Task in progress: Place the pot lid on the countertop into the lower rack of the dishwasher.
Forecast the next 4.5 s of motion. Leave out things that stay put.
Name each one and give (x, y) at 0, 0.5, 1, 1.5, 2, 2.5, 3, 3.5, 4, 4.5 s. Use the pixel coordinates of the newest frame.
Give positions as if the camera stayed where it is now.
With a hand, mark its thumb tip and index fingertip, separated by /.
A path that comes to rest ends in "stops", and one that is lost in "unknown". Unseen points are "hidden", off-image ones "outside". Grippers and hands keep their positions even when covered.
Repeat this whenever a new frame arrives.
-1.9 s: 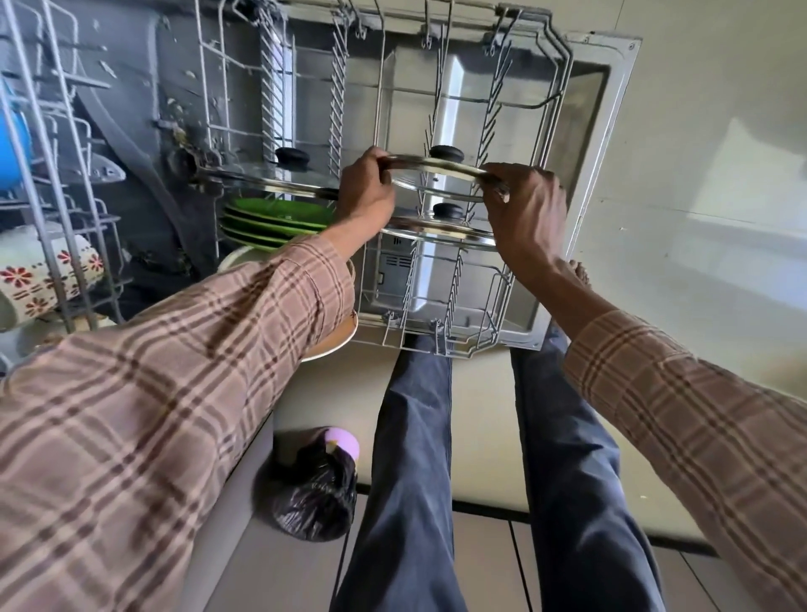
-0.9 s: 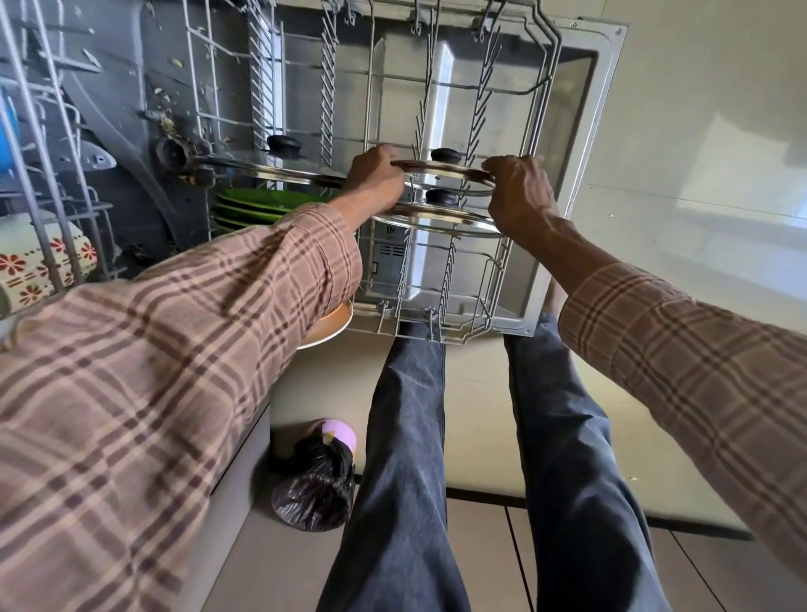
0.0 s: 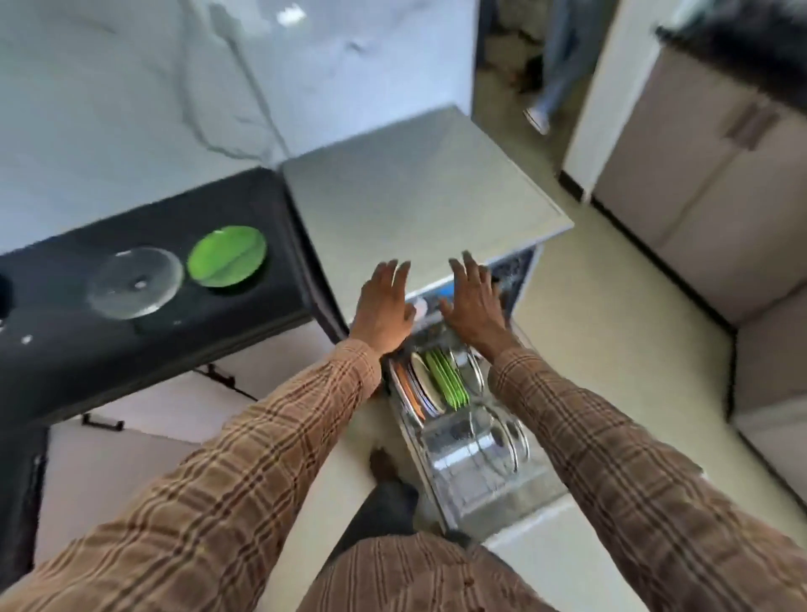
glass pot lid with black knob: (135, 283) (135, 283) (135, 283) (135, 283) (133, 279) (105, 287) (253, 310) (406, 381) (512, 416) (556, 400)
left hand: (410, 304)/(404, 263) (120, 344)/(45, 309) (28, 384)/outside (52, 368)/(15, 346) (75, 331)/(46, 311) (57, 289)/(44, 275) (219, 296)/(224, 285) (374, 357)/(384, 335) (478, 386)/(486, 372) (536, 377)/(536, 369)
right hand: (438, 299)/(453, 260) (173, 297)/(127, 238) (63, 348)/(38, 308) (127, 300)/(164, 294) (157, 293)/(159, 294) (151, 276)/(141, 273) (304, 311)/(300, 309) (457, 404)/(448, 400) (551, 446)/(543, 440) (583, 422)/(580, 424)

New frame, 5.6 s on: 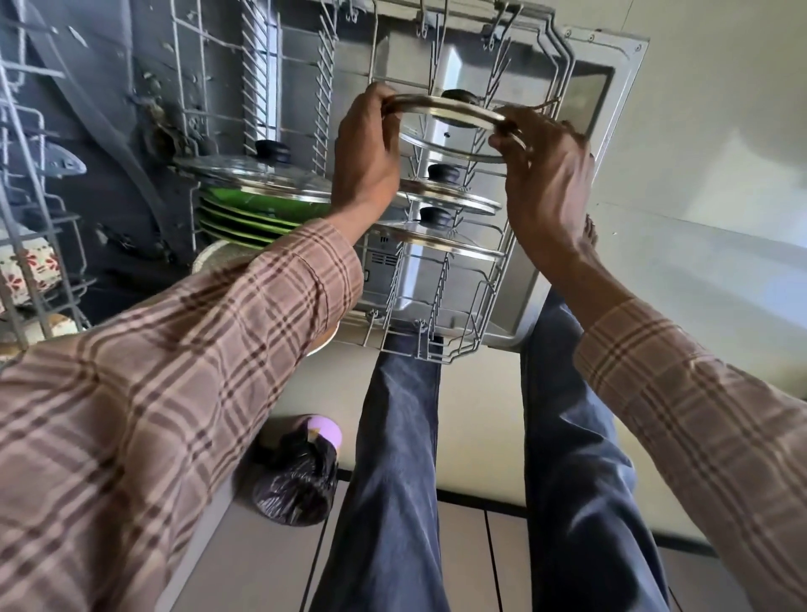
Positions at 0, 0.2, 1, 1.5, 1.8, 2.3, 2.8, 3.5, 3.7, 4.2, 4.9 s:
glass pot lid with black knob: (448, 126) (453, 120) (455, 129) (444, 129) (444, 127) (463, 145) (451, 158) stops
left hand: (393, 112)/(390, 101) (392, 104)/(391, 95) (388, 124)/(397, 104) (380, 129)/(389, 108) (378, 128)/(384, 107) (395, 152)/(403, 115) (383, 169)/(387, 111) unknown
right hand: (507, 127)/(500, 120) (507, 112)/(503, 108) (503, 143)/(504, 113) (492, 140)/(487, 113) (502, 134)/(490, 109) (509, 156)/(496, 142) (537, 170)/(517, 140) unknown

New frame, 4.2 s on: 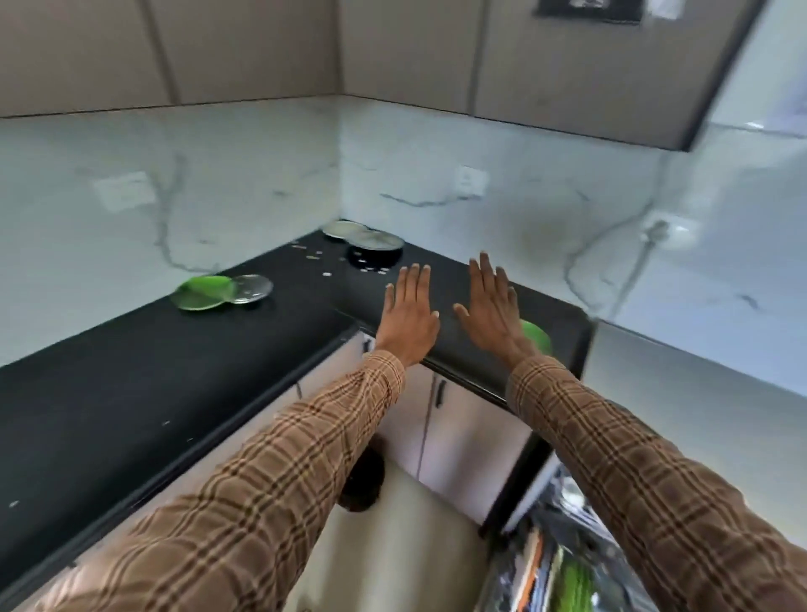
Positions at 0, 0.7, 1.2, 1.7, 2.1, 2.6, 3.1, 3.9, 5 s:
small glass pot lid with black knob: (248, 289) (248, 289) (248, 289) (251, 285) (269, 289) (372, 326) (502, 453) outside outside
left hand: (436, 311)/(422, 267) (233, 298)/(208, 271) (232, 296)/(213, 275) (238, 302)/(220, 283) (252, 286)/(248, 283) (356, 318)/(358, 316) (491, 424)/(499, 422) outside outside
right hand: (458, 308)/(477, 263) (255, 288)/(262, 256) (259, 287)/(274, 289) (260, 298)/(258, 298) (288, 289)/(284, 291) (400, 338)/(391, 333) (520, 483)/(526, 477) outside outside

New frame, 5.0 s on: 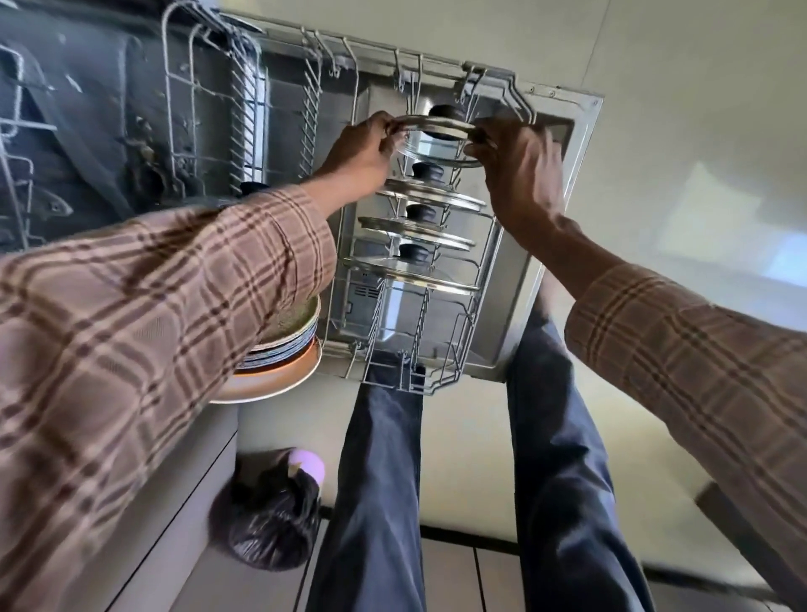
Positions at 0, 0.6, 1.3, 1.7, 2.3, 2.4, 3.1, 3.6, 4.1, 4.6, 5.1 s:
small glass pot lid with black knob: (440, 138) (436, 147) (427, 161) stops
left hand: (392, 133)/(393, 123) (390, 144)/(393, 137) (373, 163)/(383, 132) (303, 254)/(242, 138) unknown
right hand: (478, 136)/(477, 142) (460, 144)/(464, 139) (503, 190)/(489, 158) (415, 234)/(367, 108) unknown

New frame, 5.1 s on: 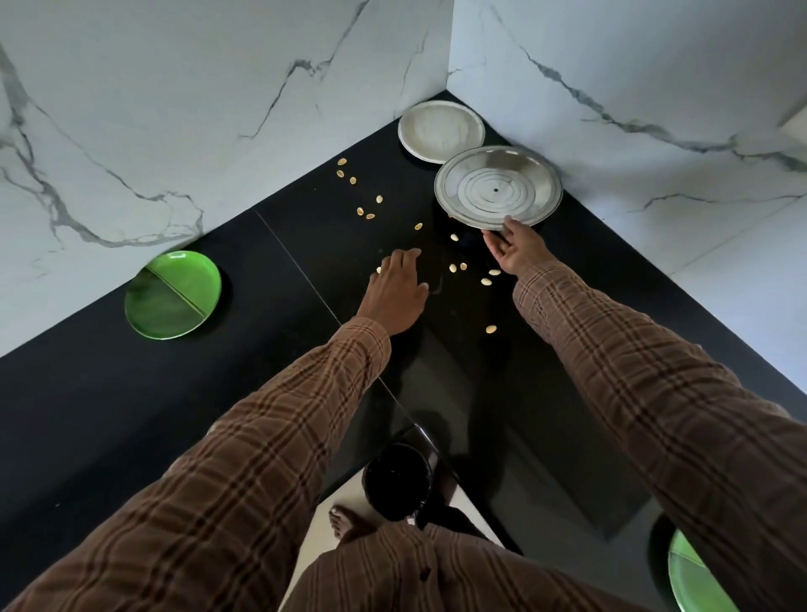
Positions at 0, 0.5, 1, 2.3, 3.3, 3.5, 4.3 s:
round stainless steel lid: (497, 188) (486, 247) (539, 512) outside outside outside outside
left hand: (425, 282)/(415, 248) (422, 247)/(394, 228) (479, 444)/(484, 416) outside outside outside outside
right hand: (500, 218)/(497, 221) (543, 295)/(548, 281) (620, 590)/(628, 591) outside outside outside outside

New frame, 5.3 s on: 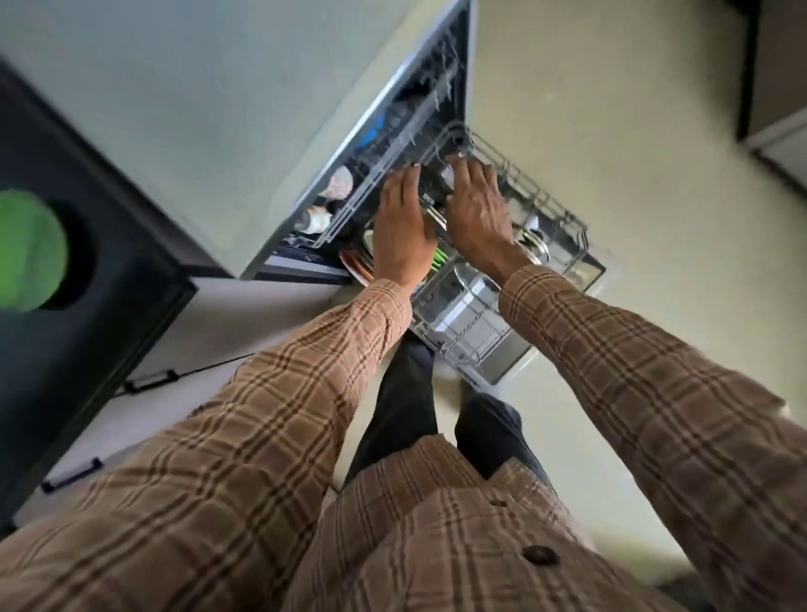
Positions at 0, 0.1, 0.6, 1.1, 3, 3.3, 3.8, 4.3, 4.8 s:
green leaf-pattern plate: hidden hidden outside outside outside outside (9, 435) (387, 376) (462, 224)
left hand: (426, 214)/(412, 168) (391, 223)/(371, 172) outside outside outside outside (56, 424)/(69, 400) (331, 339)/(326, 319) (413, 200)/(410, 199)
right hand: (455, 198)/(457, 159) (419, 197)/(417, 154) (26, 373)/outside outside outside outside (63, 421)/(51, 388) (486, 401)/(487, 370) (528, 257)/(526, 245)

